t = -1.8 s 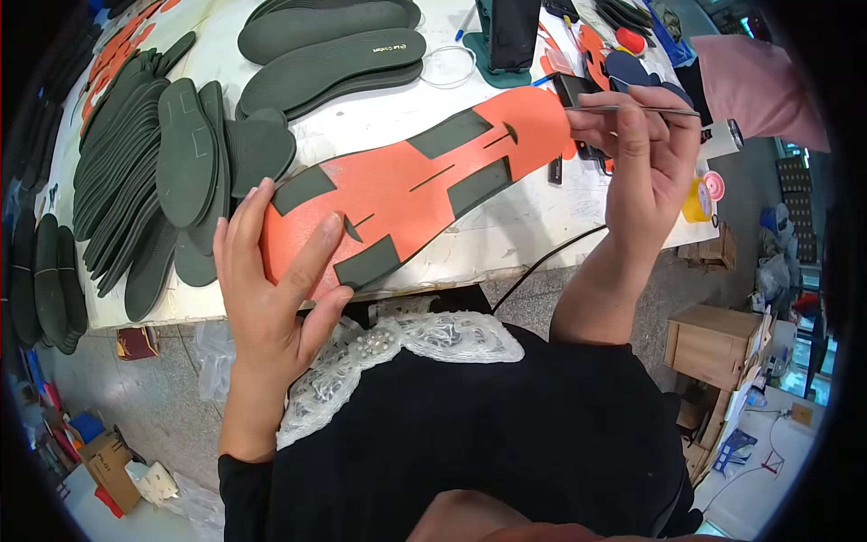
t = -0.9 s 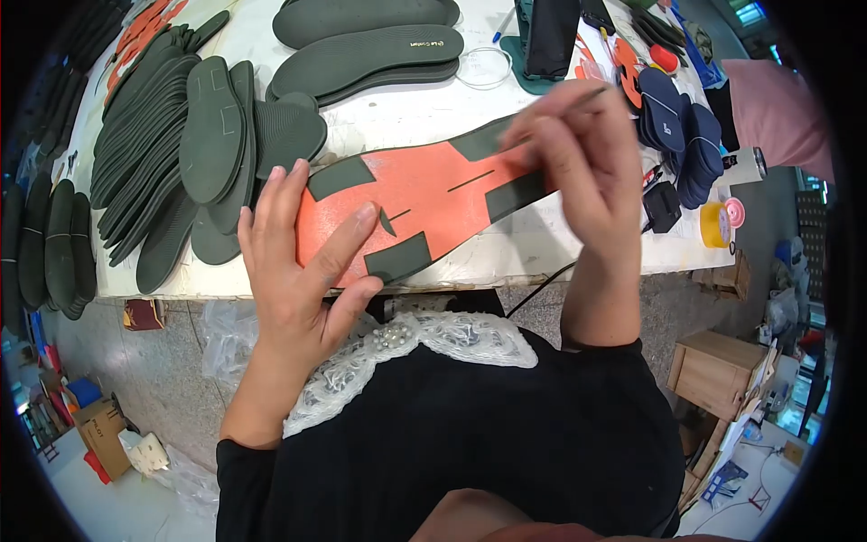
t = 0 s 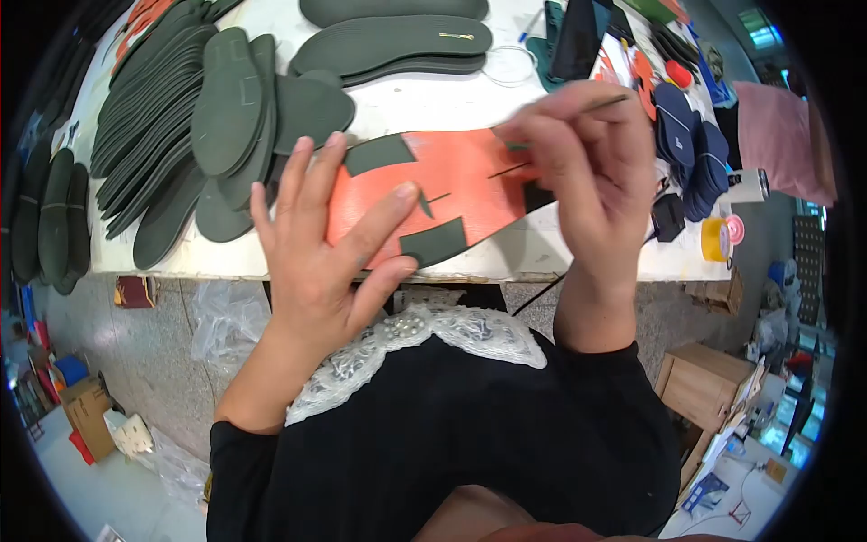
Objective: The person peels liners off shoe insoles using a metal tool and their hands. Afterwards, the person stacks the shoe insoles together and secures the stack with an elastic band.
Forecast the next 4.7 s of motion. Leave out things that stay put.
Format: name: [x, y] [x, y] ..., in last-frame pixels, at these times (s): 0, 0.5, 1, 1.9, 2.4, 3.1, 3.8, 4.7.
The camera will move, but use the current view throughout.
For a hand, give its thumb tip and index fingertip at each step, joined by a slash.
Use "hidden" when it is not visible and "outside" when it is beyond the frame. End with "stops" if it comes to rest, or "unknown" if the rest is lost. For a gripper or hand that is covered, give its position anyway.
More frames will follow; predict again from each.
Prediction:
orange insole template: [467, 183] [406, 193] [461, 177] [464, 184] [457, 182] [457, 178] [362, 199] [410, 141]
thin metal marking tool: [576, 111] [369, 118] [540, 211] [669, 145] [549, 119] [628, 154] [352, 143] [605, 179]
dark green insole: hidden hidden hidden [423, 243] [423, 243] [423, 243] [423, 243] [381, 198]
left hand: [416, 259]/[412, 193] [420, 263]/[412, 196] [419, 259]/[405, 185] [412, 263]/[401, 195] [414, 260]/[403, 194] [411, 254]/[404, 191] [414, 262]/[405, 195] [381, 239]/[357, 158]
right hand: [532, 134]/[529, 124] [388, 135]/[362, 133] [514, 213]/[514, 208] [669, 139]/[668, 127] [549, 128]/[544, 115] [589, 165]/[590, 155] [387, 160]/[363, 158] [593, 175]/[606, 171]

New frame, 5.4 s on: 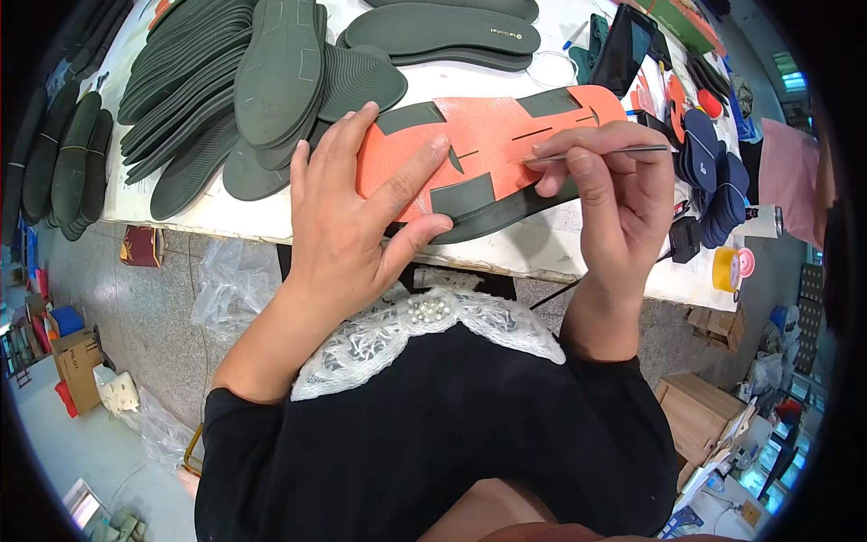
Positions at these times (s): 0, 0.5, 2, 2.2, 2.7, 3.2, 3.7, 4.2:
orange insole template: [494, 144] hidden [496, 168] [493, 166] [495, 171] [497, 168] [487, 169] [496, 154]
thin metal marking tool: [596, 153] [565, 160] [664, 146] [606, 132] [616, 126] [635, 162] [490, 106] [491, 216]
dark green insole: [463, 196] hidden [260, 67] stops
right hand: [575, 160]/[584, 145] [538, 165]/[544, 155] [647, 144]/[653, 131] [597, 131]/[597, 118] [609, 130]/[610, 123] [615, 166]/[619, 154] [462, 130]/[445, 122] [477, 219]/[461, 210]

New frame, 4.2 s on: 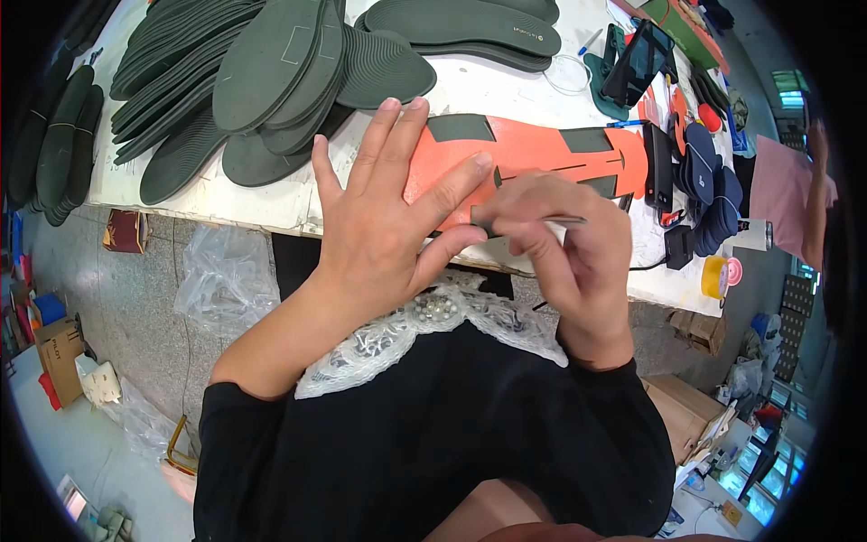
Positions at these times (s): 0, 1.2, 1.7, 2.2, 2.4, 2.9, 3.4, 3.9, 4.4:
orange insole template: [531, 157] [526, 178] [521, 177] [522, 176] [523, 175] [512, 172] [521, 156] [413, 57] [513, 172]
thin metal marking tool: [535, 221] [679, 167] [626, 144] [627, 187] [652, 177] [539, 123] [528, 220] [680, 195] [682, 172]
dark green insole: hidden [494, 221] [494, 221] [494, 221] [494, 221] [494, 221] [494, 221] [396, 115] [291, 42]
left hand: [477, 230]/[478, 163] [476, 237]/[477, 174] [476, 239]/[475, 171] [471, 234]/[473, 171] [470, 233]/[472, 170] [469, 237]/[474, 174] [472, 228]/[473, 165] [374, 137]/[363, 68] [461, 233]/[469, 173]
right hand: [519, 222]/[507, 213] [674, 164]/[675, 155] [619, 145]/[621, 136] [607, 186]/[608, 189] [640, 179]/[643, 182] [519, 141]/[520, 131] [505, 227]/[497, 221] [666, 188]/[676, 179] [680, 168]/[684, 158]

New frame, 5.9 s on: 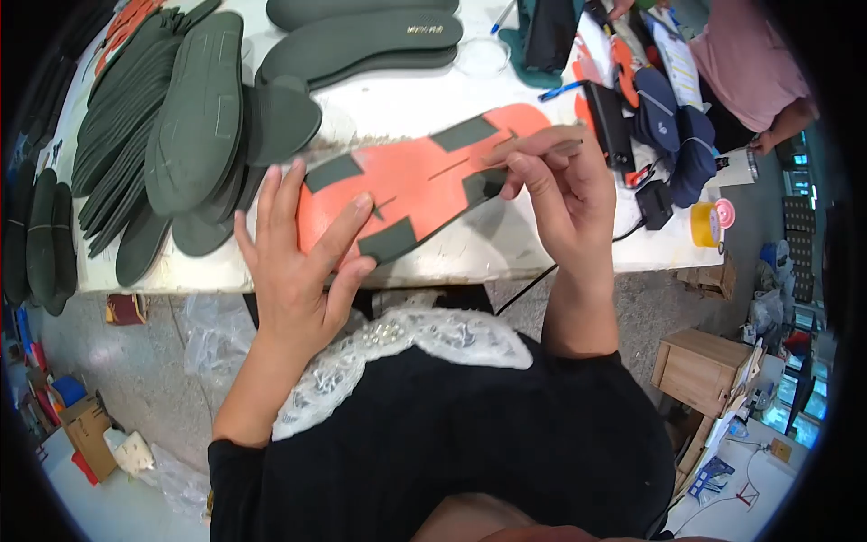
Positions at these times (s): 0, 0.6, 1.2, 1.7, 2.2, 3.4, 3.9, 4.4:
orange insole template: [413, 187] [403, 189] [490, 156] [422, 169] [416, 182] [412, 191] stops
thin metal marking tool: [532, 154] [403, 131] [316, 159] [411, 232] [481, 227] [470, 127] [510, 160] [477, 121]
right hand: [513, 165]/[514, 158] [399, 147]/[392, 137] [332, 171]/[307, 164] [401, 246]/[387, 240] [454, 241]/[449, 239] [473, 135]/[467, 125] [497, 159]/[495, 153] [448, 147]/[443, 138]

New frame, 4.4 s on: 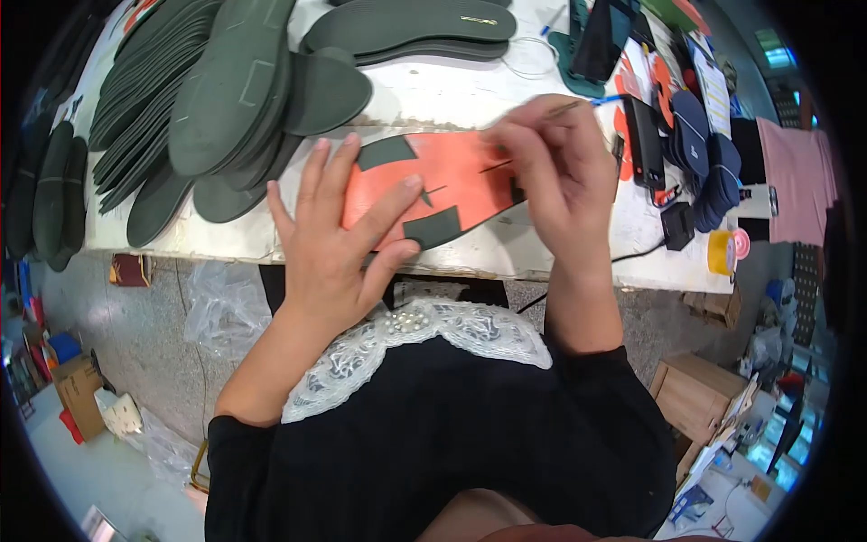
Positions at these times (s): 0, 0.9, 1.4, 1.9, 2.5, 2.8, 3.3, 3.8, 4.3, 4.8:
orange insole template: [461, 178] [460, 164] [219, 55] [458, 179] [457, 180] [456, 181] [457, 180] [380, 194] [458, 175] [279, 93]
thin metal marking tool: [539, 119] [479, 211] [648, 159] [634, 140] [582, 116] [557, 160] [539, 123] [371, 133] [506, 195] [646, 156]
dark green insole: [432, 229] [432, 229] [239, 104] [270, 67] [270, 67] [270, 67] [270, 67] [270, 67] [270, 67] hidden
dark green insole: hidden hidden [430, 228] [430, 228] [430, 228] [430, 228] [430, 228] [430, 228] [430, 228] [277, 150]
left hand: [413, 241]/[407, 183] [423, 245]/[410, 177] [223, 135]/[190, 85] [414, 245]/[411, 187] [414, 243]/[410, 184] [415, 242]/[411, 184] [414, 242]/[408, 184] [415, 245]/[412, 188] [423, 243]/[409, 181] [255, 172]/[220, 111]
right hand: [507, 140]/[504, 130] [457, 226]/[450, 227] [641, 156]/[651, 144] [625, 137]/[627, 124] [539, 127]/[536, 116] [541, 162]/[541, 159] [520, 140]/[516, 122] [382, 154]/[365, 152] [478, 212]/[470, 206] [645, 149]/[644, 147]

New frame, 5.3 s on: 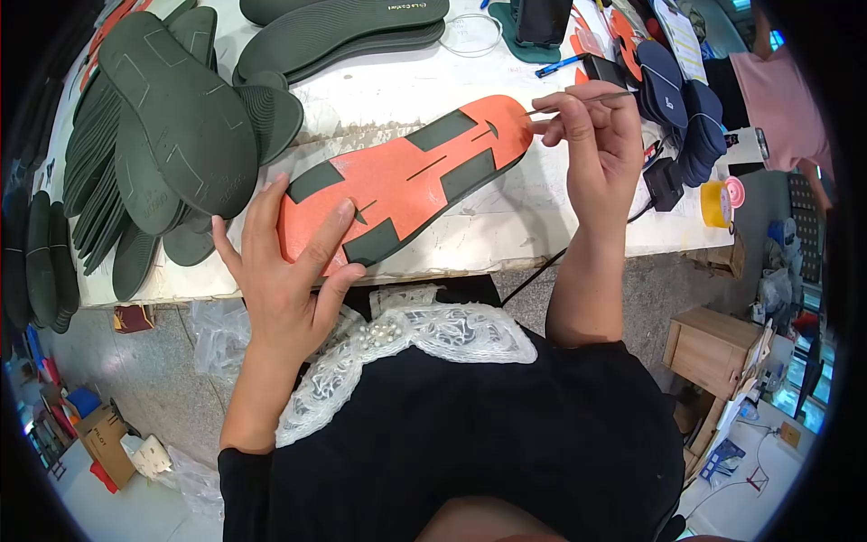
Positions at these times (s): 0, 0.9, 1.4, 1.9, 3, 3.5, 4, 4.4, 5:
orange insole template: [393, 188] [397, 190] [399, 188] [321, 217] [209, 116] [138, 89] [398, 188] stops
thin metal marking tool: [583, 102] [486, 153] [464, 115] [290, 170] [525, 149] [606, 121] [567, 110] [485, 122] [511, 122]
dark green insole: [373, 244] [373, 244] [373, 244] [373, 244] [194, 76] [163, 122] [176, 105] stops
left hand: [366, 265]/[348, 208] [364, 259]/[351, 204] [365, 258]/[351, 203] [370, 258]/[355, 202] [202, 181]/[175, 147] [145, 159]/[119, 126] [364, 260]/[354, 206] stops
right hand: [567, 102]/[569, 92] [473, 150]/[473, 147] [421, 147]/[416, 141] [323, 161]/[301, 166] [519, 150]/[519, 139] [589, 117]/[588, 112] [559, 110]/[562, 97] [474, 120]/[473, 108] [481, 134]/[479, 130]

